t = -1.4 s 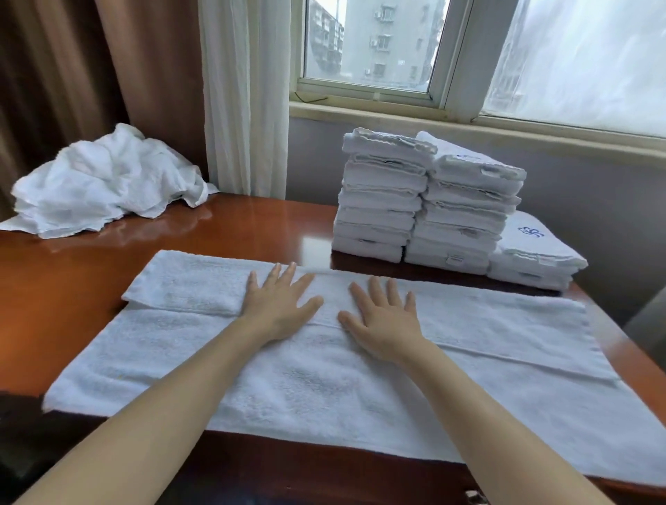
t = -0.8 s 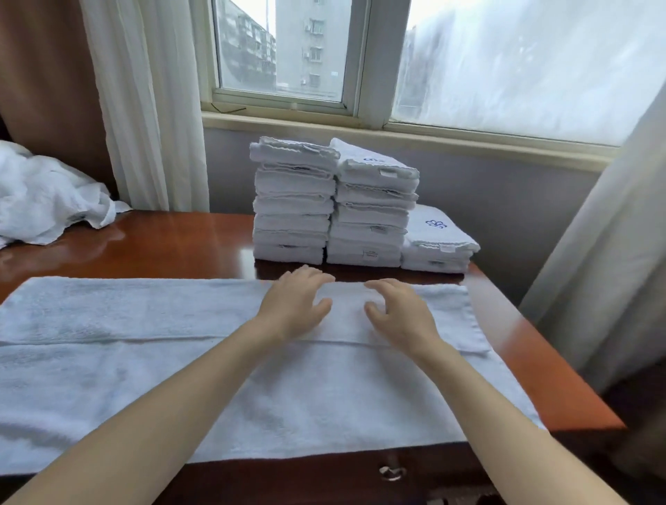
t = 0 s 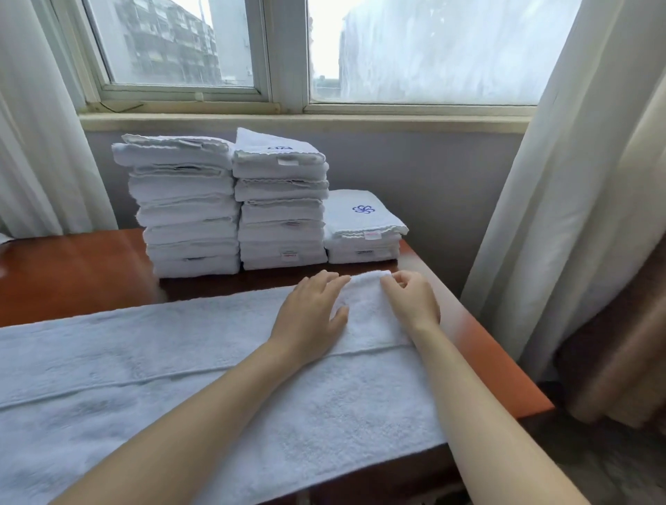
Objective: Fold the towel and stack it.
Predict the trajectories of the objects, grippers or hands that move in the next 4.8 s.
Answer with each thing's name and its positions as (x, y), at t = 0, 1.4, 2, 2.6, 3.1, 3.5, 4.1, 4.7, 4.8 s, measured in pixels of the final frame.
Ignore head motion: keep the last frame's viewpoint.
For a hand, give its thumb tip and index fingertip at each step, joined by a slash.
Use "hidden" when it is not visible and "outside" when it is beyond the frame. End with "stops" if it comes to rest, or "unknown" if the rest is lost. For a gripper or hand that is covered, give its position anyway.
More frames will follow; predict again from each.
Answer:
white towel with red flower emblem: (224, 375) (160, 422) (120, 445) (192, 337) (205, 326) (218, 362) (218, 362) (181, 402) (173, 401)
left hand: (344, 302)/(347, 272) (341, 487)/(336, 417) (273, 379)/(277, 370) (281, 272)/(280, 275) (293, 282)/(297, 281) (320, 296)/(319, 291) (184, 383)/(185, 330) outside outside
right hand: (385, 278)/(382, 286) (358, 403)/(356, 386) (405, 397)/(388, 386) (395, 275)/(393, 259) (388, 272)/(391, 253) (357, 306)/(354, 286) (236, 338)/(224, 305) (0, 471)/outside (1, 453)/outside

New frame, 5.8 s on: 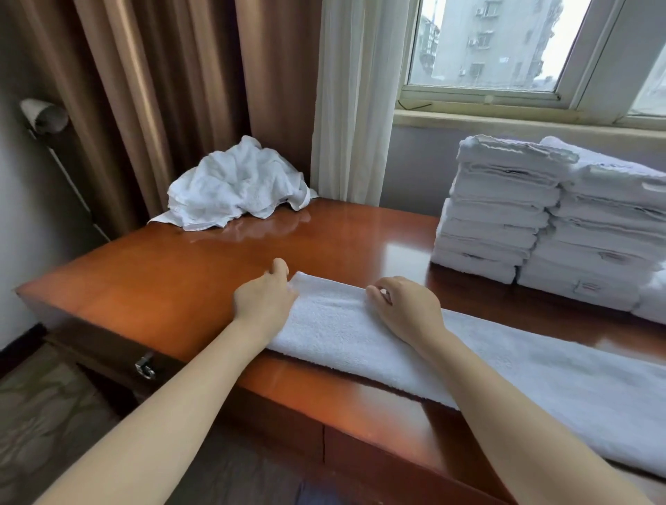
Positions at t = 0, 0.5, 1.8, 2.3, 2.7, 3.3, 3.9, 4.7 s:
white towel with red flower emblem: (468, 349) (501, 371) (498, 381) (617, 431) outside (557, 385) stops
left hand: (293, 279)/(282, 271) (367, 311)/(359, 285) (301, 299)/(292, 298) (417, 269)/(388, 225) (508, 309)/(493, 284) (466, 338)/(463, 306) (391, 312)/(391, 281) (503, 345)/(503, 315)
right hand: (374, 285)/(378, 299) (403, 320)/(407, 300) (347, 333)/(352, 302) (452, 259)/(425, 262) (512, 330)/(501, 316) (490, 351)/(488, 320) (415, 331)/(432, 297) (534, 354)/(515, 318)

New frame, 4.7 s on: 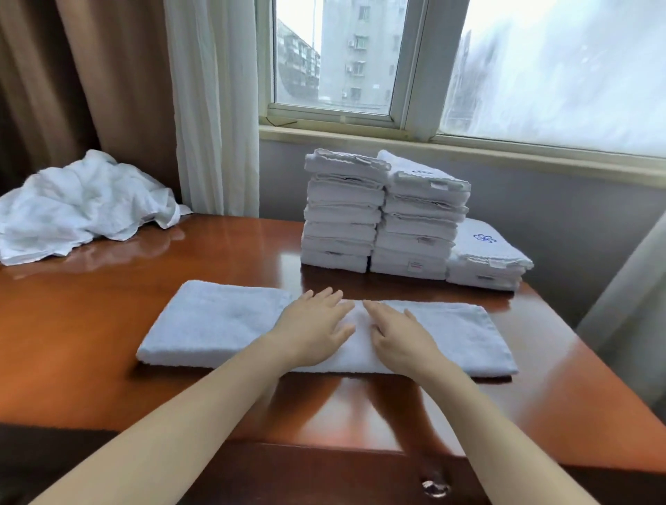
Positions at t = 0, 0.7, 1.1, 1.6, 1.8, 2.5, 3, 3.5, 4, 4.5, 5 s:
white towel with red flower emblem: (333, 333) (355, 335) (351, 335) (322, 337) (284, 324) (243, 323) (250, 324) (269, 334) (348, 353) (365, 358) (477, 310)
left hand: (351, 321)/(353, 296) (435, 344)/(441, 319) (440, 331)/(448, 315) (381, 225)/(393, 250) (318, 236)/(325, 240) (174, 295)/(174, 266) (225, 290)/(235, 274) (241, 310)/(240, 285) (326, 334)/(308, 316) (347, 374)/(336, 308) (436, 318)/(446, 254)
right hand: (377, 323)/(364, 297) (471, 342)/(484, 332) (477, 315)/(463, 307) (358, 259)/(401, 180) (304, 250)/(346, 168) (261, 296)/(263, 289) (265, 298)/(266, 278) (325, 293)/(319, 285) (382, 316)/(402, 295) (402, 352)/(403, 302) (526, 330)/(509, 259)

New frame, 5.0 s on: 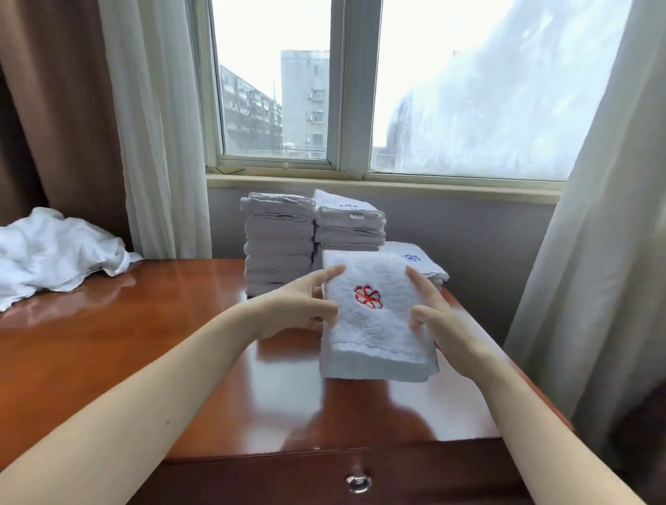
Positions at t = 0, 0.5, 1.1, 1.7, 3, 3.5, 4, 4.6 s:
white towel with red flower emblem: (375, 312) (442, 228) (412, 243) (407, 245) stops
white towel with purple flower emblem: hidden hidden hidden hidden (36, 255) (36, 255) (43, 263) (47, 292)
left hand: (335, 321)/(350, 270) (416, 228)/(427, 191) (397, 235)/(393, 236) (397, 268)/(400, 252) (18, 291)/(25, 271) (27, 281)/(22, 256) (25, 284)/(24, 275) outside/(6, 323)
right hand: (413, 324)/(402, 269) (474, 247)/(473, 203) (430, 251)/(423, 234) (417, 253)/(411, 240) (74, 281)/(66, 265) (79, 272)/(69, 244) (65, 280)/(67, 270) (68, 322)/(65, 317)

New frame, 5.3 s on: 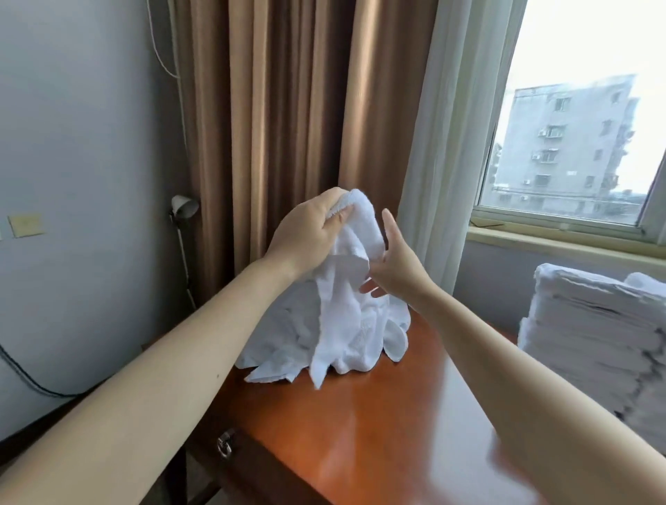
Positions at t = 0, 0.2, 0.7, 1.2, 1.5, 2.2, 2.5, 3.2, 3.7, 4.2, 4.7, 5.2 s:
white towel with purple flower emblem: (341, 276) (360, 280) (453, 255) (457, 404) (448, 429) (448, 429) (432, 406) (575, 462) outside outside (650, 396) (618, 404)
left hand: (348, 203)/(347, 212) (350, 191)/(355, 201) (486, 236)/(462, 250) outside (552, 468)/(557, 454) (325, 332)/(339, 306) (327, 336)/(339, 305) (557, 377)/(552, 378) outside (592, 411)/(580, 404) (618, 276)/(611, 286) (610, 238)/(573, 249)
right hand: (361, 262)/(371, 220) (383, 244)/(375, 251) (550, 215)/(541, 222) (627, 440)/outside (582, 413)/(596, 432) (371, 336)/(365, 311) (346, 343)/(354, 331) outside outside outside outside outside

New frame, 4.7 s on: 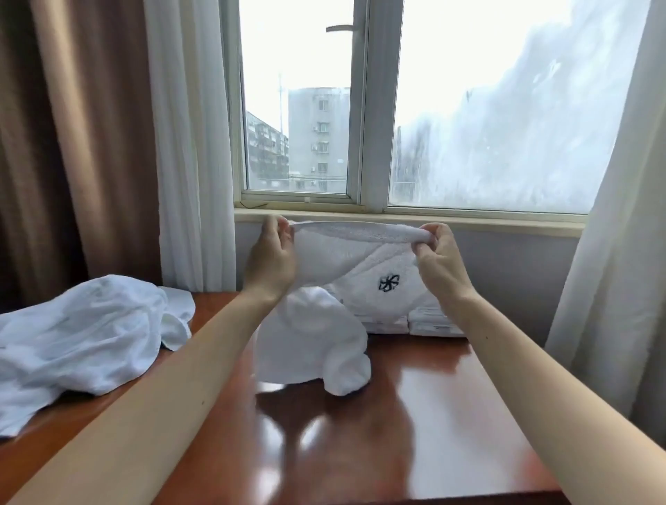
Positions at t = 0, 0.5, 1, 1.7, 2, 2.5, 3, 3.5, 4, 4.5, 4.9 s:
white towel with purple flower emblem: (333, 297) (306, 308) (306, 410) (340, 423) (340, 421) (339, 430) (360, 409) (381, 399) (380, 415) (399, 398) (399, 398)
left hand: (286, 223)/(286, 231) (260, 196)/(249, 207) (337, 345)/(340, 330) (363, 381)/(361, 365) (381, 361)/(362, 365) (336, 387)/(342, 357) (350, 320)/(351, 316) (373, 333)/(381, 328) (398, 379)/(398, 378) (436, 379)/(434, 372) (443, 386)/(445, 367)
right hand: (418, 240)/(415, 234) (390, 219)/(387, 217) (400, 373)/(427, 382) (401, 383)/(384, 358) (390, 371)/(397, 366) (404, 390)/(384, 351) (435, 325)/(428, 320) (452, 333)/(438, 325) (436, 382)/(434, 370) (464, 378)/(461, 362) (479, 377)/(472, 361)

